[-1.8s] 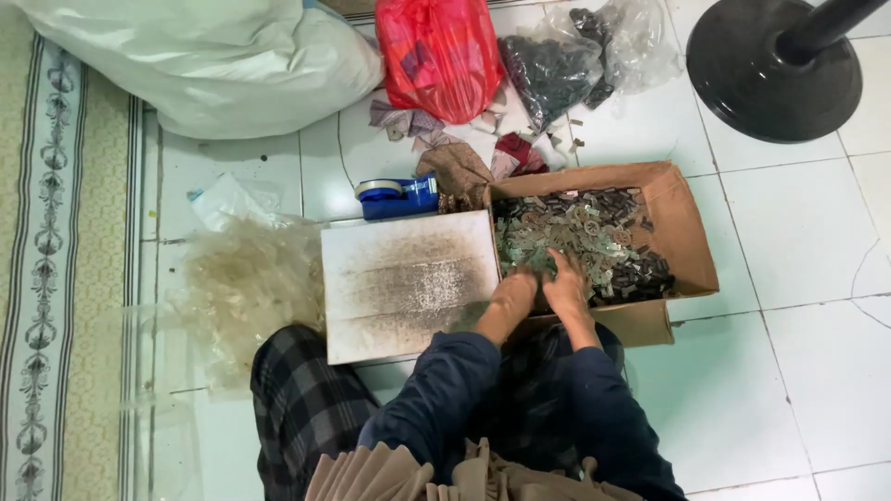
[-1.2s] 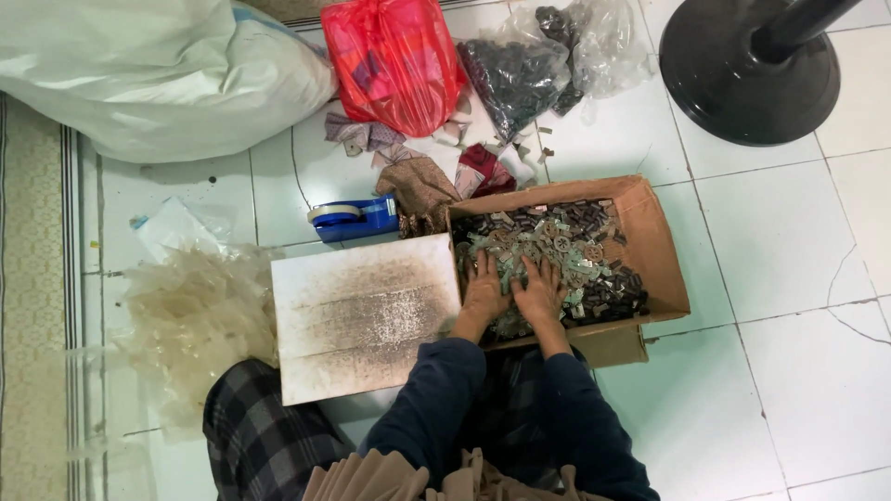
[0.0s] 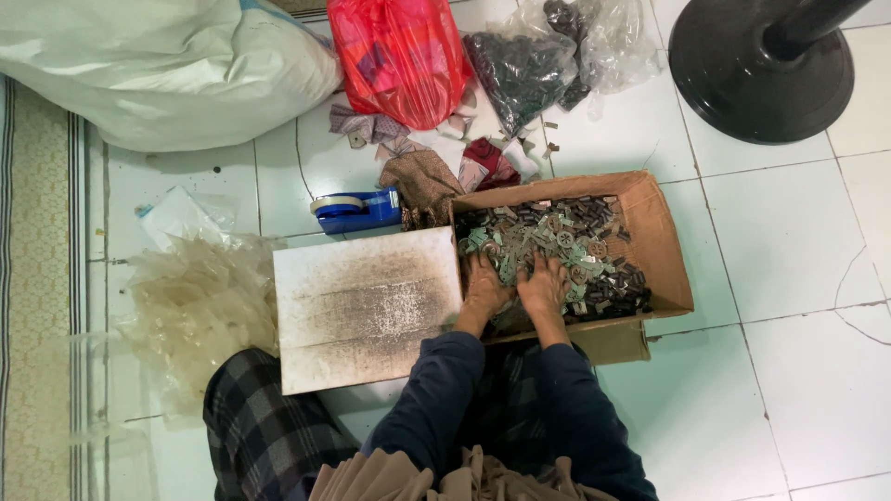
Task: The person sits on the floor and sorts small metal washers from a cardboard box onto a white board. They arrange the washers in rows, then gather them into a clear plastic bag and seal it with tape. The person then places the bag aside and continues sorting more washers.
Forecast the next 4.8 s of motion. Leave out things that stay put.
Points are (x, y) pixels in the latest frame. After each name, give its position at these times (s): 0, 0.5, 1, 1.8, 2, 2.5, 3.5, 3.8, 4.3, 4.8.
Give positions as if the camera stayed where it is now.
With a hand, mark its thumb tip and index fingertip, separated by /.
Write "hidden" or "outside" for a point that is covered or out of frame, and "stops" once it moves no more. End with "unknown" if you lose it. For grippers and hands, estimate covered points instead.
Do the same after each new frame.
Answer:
round brownish metal washer: hidden hidden hidden hidden hidden (528, 274) (392, 276) (387, 258) (387, 247) (380, 258)
left hand: (518, 291)/(485, 255) (509, 283)/(491, 267) (517, 289)/(490, 256) (493, 288)/(502, 262) (508, 289)/(514, 270) (506, 298)/(511, 275) (375, 279)/(375, 281) (363, 278)/(364, 278) (361, 268)/(360, 269) (370, 281)/(370, 277)
right hand: (521, 267)/(535, 255) (518, 271)/(528, 259) (529, 272)/(527, 254) (538, 285)/(529, 270) (533, 279)/(527, 267) (528, 277)/(526, 266) (398, 280)/(390, 271) (388, 262)/(385, 249) (386, 255)/(388, 239) (384, 271)/(384, 261)

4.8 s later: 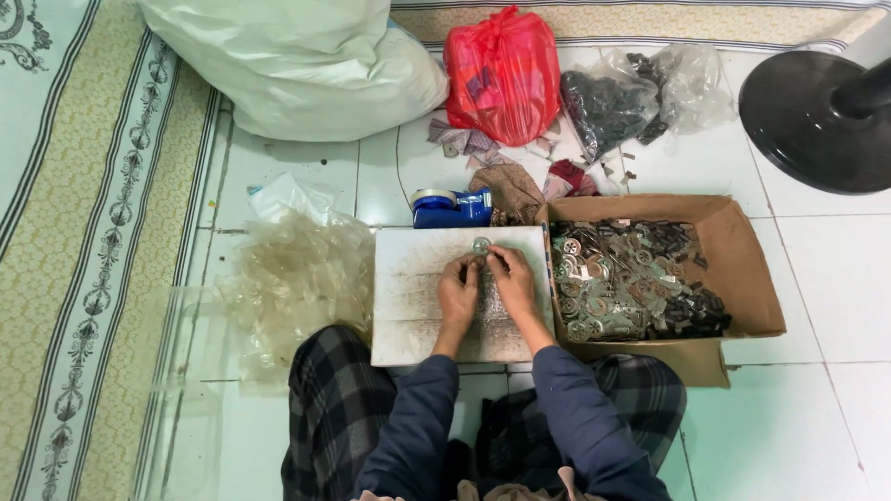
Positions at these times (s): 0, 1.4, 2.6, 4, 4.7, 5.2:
round silver metal washer: (471, 260) (480, 243) (474, 247) stops
round brownish metal washer: (482, 246) (501, 242) stops
round silver metal washer: hidden hidden hidden (504, 273) (473, 267) (472, 265)
left hand: (475, 263)/(474, 261) (499, 269)/(485, 244) (572, 292)/(571, 292) (504, 276)/(502, 273) (468, 271)/(462, 262) (469, 272)/(463, 261)
right hand: (489, 257)/(489, 247) (504, 241)/(508, 232) (591, 298)/(583, 287) (510, 275)/(514, 266) (474, 269)/(484, 251) (472, 266)/(485, 251)

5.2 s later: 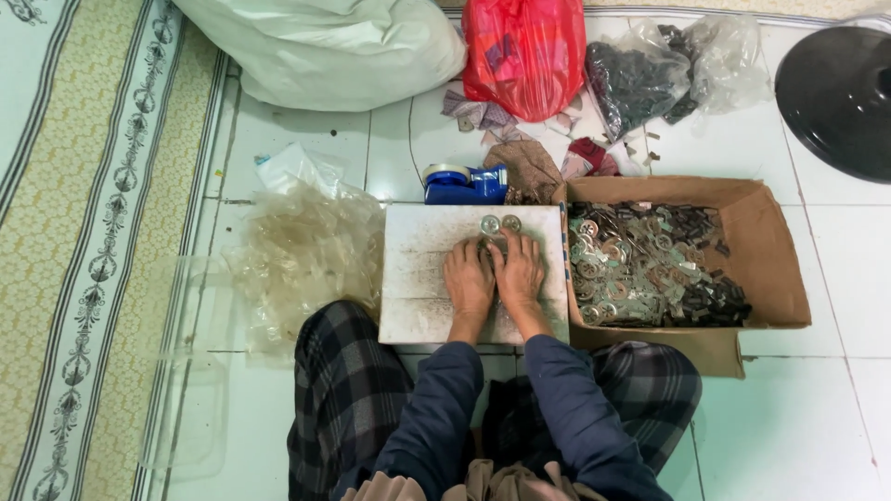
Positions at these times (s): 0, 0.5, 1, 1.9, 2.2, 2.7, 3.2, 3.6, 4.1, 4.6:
round silver metal washer: hidden hidden hidden hidden hidden (616, 265) (615, 265) (615, 267) (608, 263) (503, 247)
left hand: (484, 251)/(479, 240) (531, 245)/(542, 233) (589, 289)/(583, 291) (585, 279)/(583, 284) (597, 271)/(596, 260) (599, 273)/(597, 265) (611, 269)/(603, 262) (610, 273)/(601, 264) (610, 265)/(603, 265) (499, 250)/(486, 252)
right hand: (488, 245)/(502, 230) (580, 244)/(575, 234) (605, 281)/(609, 266) (601, 280)/(607, 273) (611, 270)/(614, 269) (623, 266)/(629, 263) (629, 263)/(628, 257) (632, 261)/(632, 255) (621, 263)/(624, 256) (510, 250)/(520, 248)

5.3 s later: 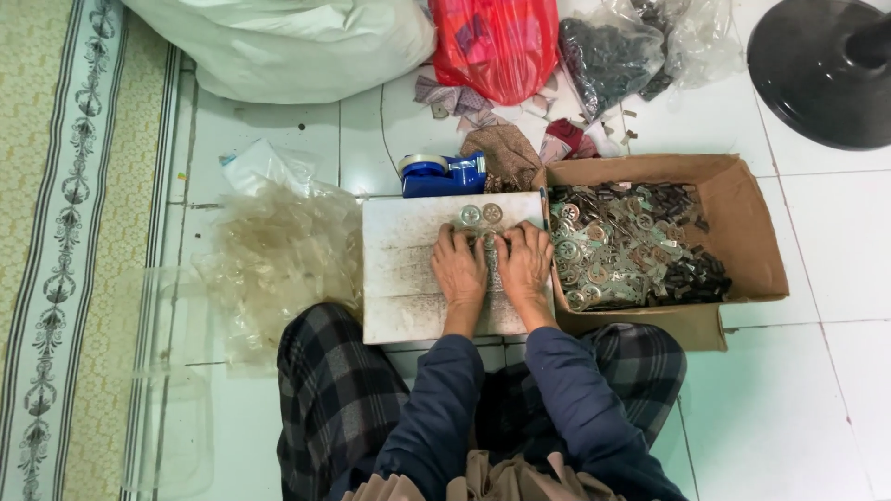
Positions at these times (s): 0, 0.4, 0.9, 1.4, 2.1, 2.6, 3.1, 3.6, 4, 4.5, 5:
round silver metal washer: hidden hidden hidden (601, 257) (597, 252) (471, 261) stops
left hand: (482, 240)/(466, 240) (563, 240)/(561, 237) (580, 279)/(577, 274) (604, 267)/(585, 269) (599, 255)/(589, 258) (468, 267)/(459, 270) (464, 263)/(445, 262) (561, 261)/(563, 250) (574, 278)/(567, 274) (568, 275)/(566, 278) (579, 259)/(583, 256)
right hand: (494, 239)/(507, 239) (591, 239)/(596, 234) (603, 283)/(599, 268) (608, 263)/(611, 251) (603, 254)/(608, 243) (477, 260)/(483, 252) (471, 260)/(480, 253) (571, 240)/(579, 234) (583, 276)/(587, 261) (592, 278)/(586, 263) (591, 259)/(595, 253)

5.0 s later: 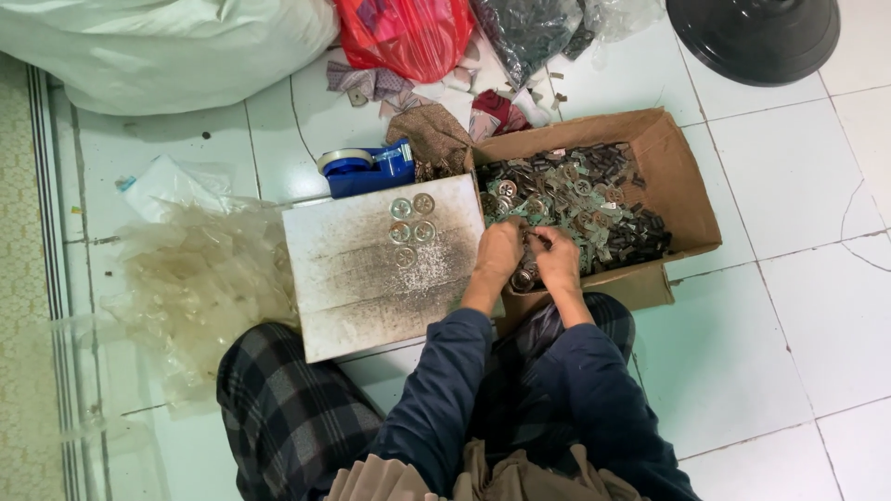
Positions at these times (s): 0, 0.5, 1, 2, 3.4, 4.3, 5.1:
round silver metal washer: (528, 231) (524, 238) (427, 258) hidden (429, 255) stops
round silver metal washer: hidden hidden hidden hidden (532, 240) (441, 271) (405, 284)
left hand: (520, 237)/(524, 233) (525, 240)/(524, 238) (421, 264)/(413, 263) (432, 255)/(427, 249) (508, 246)/(513, 248) (439, 276)/(436, 270) (402, 289)/(401, 282)
right hand: (530, 236)/(535, 229) (525, 239)/(531, 231) (436, 259)/(442, 251) (475, 242)/(472, 233) (540, 252)/(534, 236) (442, 270)/(443, 264) (407, 284)/(411, 279)

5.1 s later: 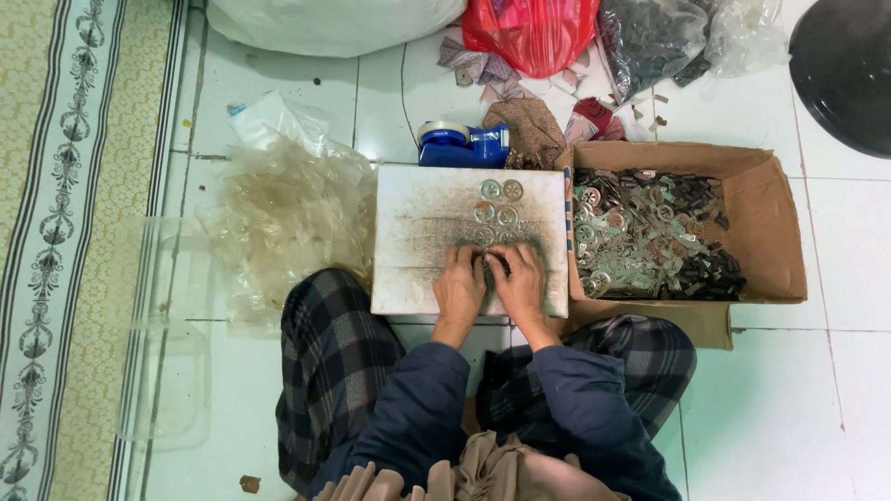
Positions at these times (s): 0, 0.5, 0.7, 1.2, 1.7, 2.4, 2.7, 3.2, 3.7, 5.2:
left hand: (480, 261)/(480, 253) (586, 251)/(598, 241) (601, 253)/(603, 246) (589, 264)/(583, 265) (588, 268)/(587, 275) (590, 258)/(588, 263) (587, 259)/(583, 259) (588, 257)/(587, 248) (593, 251)/(601, 224) (501, 261)/(492, 249)
right hand: (488, 256)/(494, 252) (615, 228)/(617, 220) (624, 239)/(626, 236) (614, 246)/(609, 246) (609, 250)/(597, 244) (604, 242)/(603, 227) (599, 223)/(602, 220) (592, 250)/(591, 227) (603, 223)/(604, 231) (508, 259)/(515, 252)

